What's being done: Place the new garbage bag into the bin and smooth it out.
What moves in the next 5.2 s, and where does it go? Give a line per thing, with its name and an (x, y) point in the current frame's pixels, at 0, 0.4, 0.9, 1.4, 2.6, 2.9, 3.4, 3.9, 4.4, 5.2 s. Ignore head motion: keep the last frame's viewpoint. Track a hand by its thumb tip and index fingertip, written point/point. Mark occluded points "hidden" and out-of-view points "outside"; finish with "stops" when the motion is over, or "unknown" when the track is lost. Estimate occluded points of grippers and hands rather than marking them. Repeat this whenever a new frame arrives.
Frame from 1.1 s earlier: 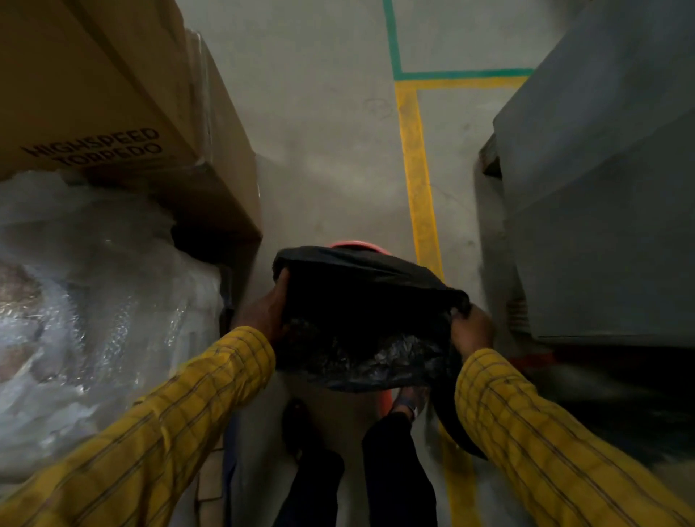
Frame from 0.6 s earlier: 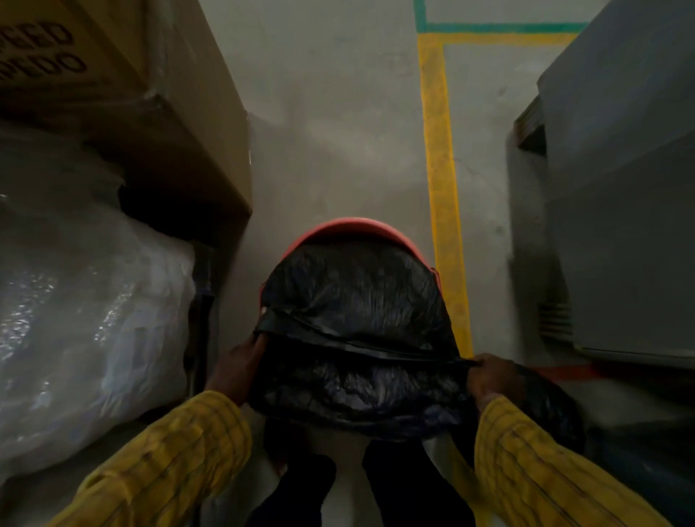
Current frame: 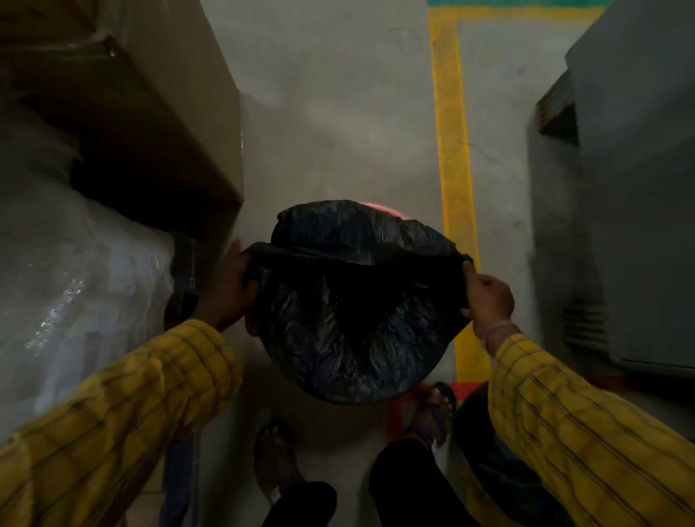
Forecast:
black garbage bag liner: (359, 303) (354, 302) (353, 297) (366, 288) (366, 313) stops
left hand: (256, 280)/(258, 254) (274, 249)/(275, 223) (273, 239)/(283, 210) (279, 222)/(292, 222) (291, 246)/(309, 236) (277, 275)/(287, 231) (316, 304)/(323, 274) (317, 339)/(313, 333) (325, 314)/(332, 282) (334, 332)/(341, 301)
right hand: (463, 263)/(462, 294) (437, 263)/(435, 234) (424, 253)/(423, 238) (428, 206)/(429, 196) (441, 237)/(442, 233) (460, 286)/(466, 261) (430, 313)/(441, 301) (385, 358)/(395, 330) (383, 335)/(383, 293) (367, 343)/(380, 313)

